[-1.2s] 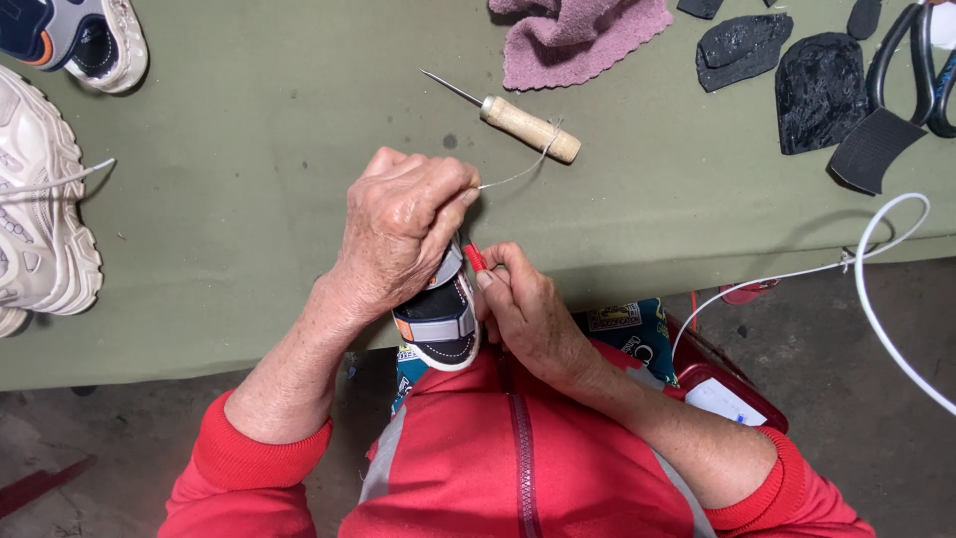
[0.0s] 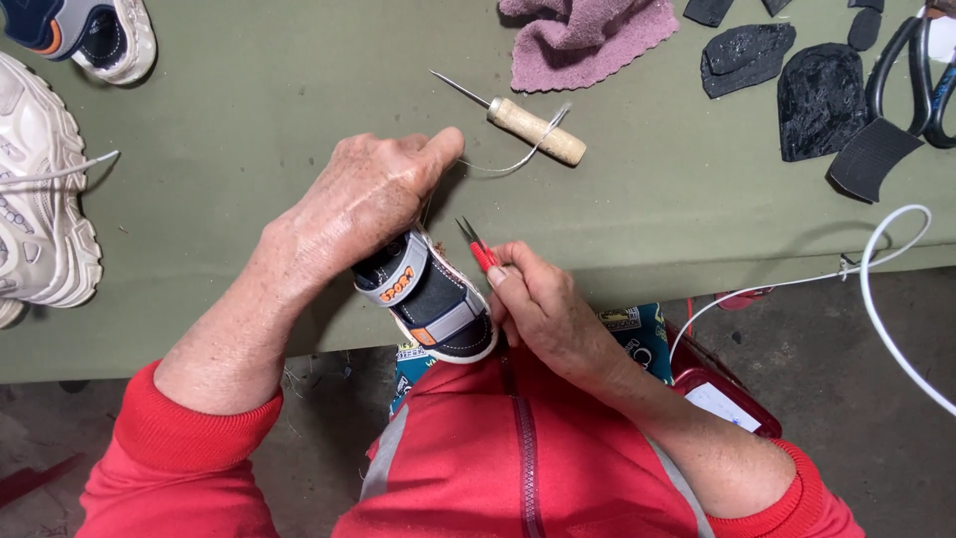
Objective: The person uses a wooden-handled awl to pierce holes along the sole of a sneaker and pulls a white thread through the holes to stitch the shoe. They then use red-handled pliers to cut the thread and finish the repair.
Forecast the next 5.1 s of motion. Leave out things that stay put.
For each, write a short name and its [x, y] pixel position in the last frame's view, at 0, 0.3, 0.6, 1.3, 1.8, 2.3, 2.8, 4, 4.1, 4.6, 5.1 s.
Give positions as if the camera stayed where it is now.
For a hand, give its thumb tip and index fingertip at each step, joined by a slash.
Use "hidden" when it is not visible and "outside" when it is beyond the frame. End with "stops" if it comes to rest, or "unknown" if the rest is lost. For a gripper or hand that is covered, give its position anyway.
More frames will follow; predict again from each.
red-handled thread snips: [482, 256] [472, 267] [458, 261] [436, 256] [435, 253] [439, 251] [443, 259] stops
white thread: [505, 169] [488, 151] [464, 151] [454, 163] [454, 165] [457, 165] [455, 164] [445, 171] [440, 177] stops
left hand: [426, 165]/[438, 173] [408, 167]/[422, 172] [390, 180]/[402, 185] [385, 192]/[396, 204] [388, 187]/[397, 203] [392, 187]/[400, 203] [392, 184]/[400, 202] [394, 192]/[400, 196] stops
right hand: [496, 270]/[481, 277] [481, 279]/[483, 283] [463, 271]/[475, 275] [435, 266]/[453, 267] [437, 264]/[451, 260] [437, 258]/[455, 262] [444, 266]/[460, 270] [446, 269]/[468, 282] [443, 266]/[465, 282] stops

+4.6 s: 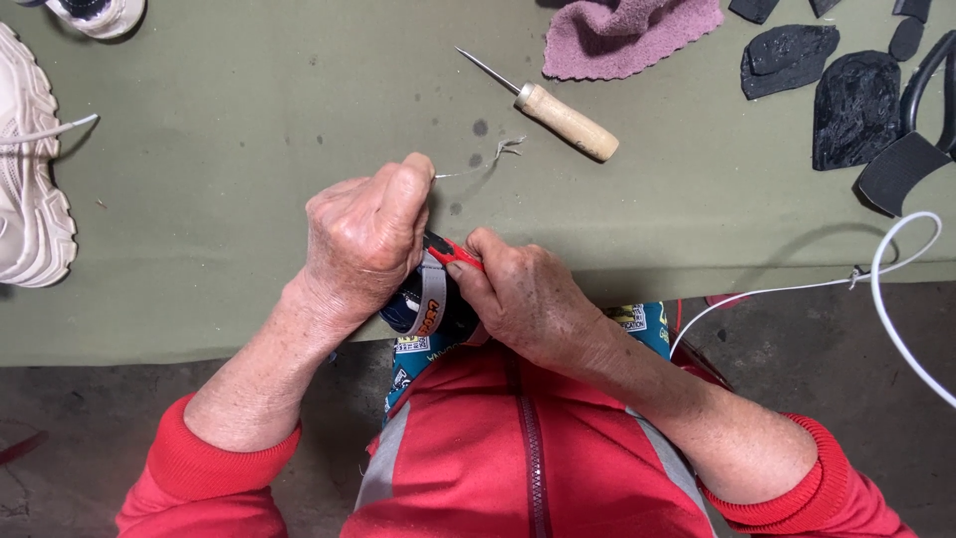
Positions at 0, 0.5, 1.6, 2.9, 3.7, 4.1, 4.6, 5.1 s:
red-handled thread snips: [459, 257] [457, 258] [454, 261] [498, 217] [478, 186] stops
white thread: [471, 170] [468, 173] [455, 189] [431, 153] [389, 127] [339, 289] [300, 413] hidden
left hand: [419, 184]/[423, 190] [420, 185]/[424, 191] [418, 200]/[419, 203] [390, 167]/[391, 173] [391, 169]/[389, 185] [299, 195]/[293, 230] [298, 387]/[268, 398] [344, 287]/[320, 241]
right hand: [460, 262]/[480, 278] [460, 264]/[477, 279] [458, 272]/[477, 282] [505, 234]/[520, 227] [477, 195]/[480, 127] [467, 220]/[479, 229] [477, 234]/[463, 225] [444, 256]/[450, 250]

